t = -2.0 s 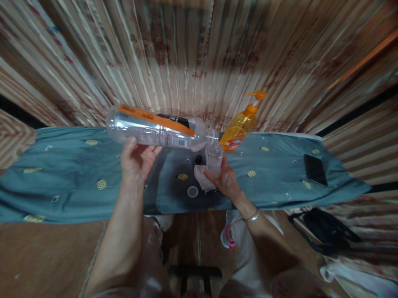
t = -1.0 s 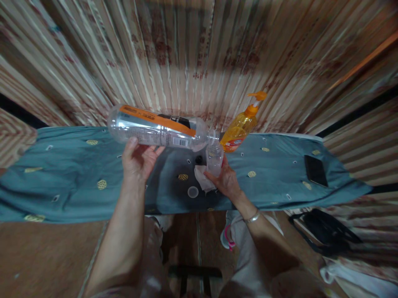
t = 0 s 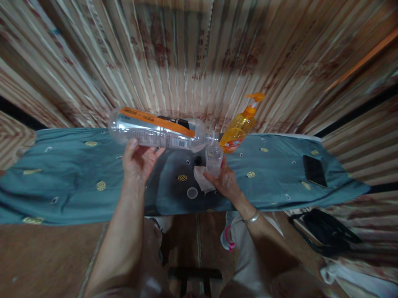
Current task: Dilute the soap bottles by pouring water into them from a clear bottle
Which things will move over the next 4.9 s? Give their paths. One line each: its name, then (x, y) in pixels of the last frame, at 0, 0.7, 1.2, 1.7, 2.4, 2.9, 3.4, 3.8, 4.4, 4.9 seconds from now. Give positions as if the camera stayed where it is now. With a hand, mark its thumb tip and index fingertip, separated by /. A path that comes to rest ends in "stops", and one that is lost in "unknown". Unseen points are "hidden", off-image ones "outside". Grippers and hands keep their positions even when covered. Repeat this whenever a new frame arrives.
left hand: (138, 137)/(141, 133) (138, 137)/(141, 134) (139, 137)/(141, 131) (140, 137)/(142, 133) (141, 137)/(141, 133) (140, 139)/(144, 134) (142, 133)/(145, 133) (145, 134)/(147, 128) (145, 131)/(147, 122) (147, 132)/(146, 118)

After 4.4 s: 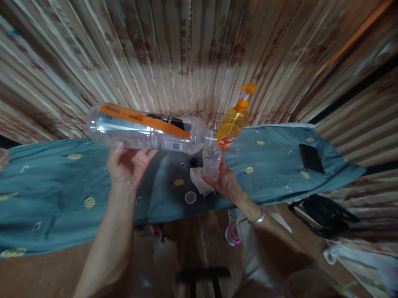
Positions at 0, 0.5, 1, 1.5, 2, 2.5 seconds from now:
large clear plastic bottle with orange label: (151, 130) (151, 131) (149, 134) (149, 136) (146, 138) (144, 137)
left hand: (124, 140)/(128, 129) (127, 141)/(126, 125) (125, 145)/(125, 128) (125, 147)/(127, 129) (122, 151)/(130, 132) (123, 151)/(126, 130)

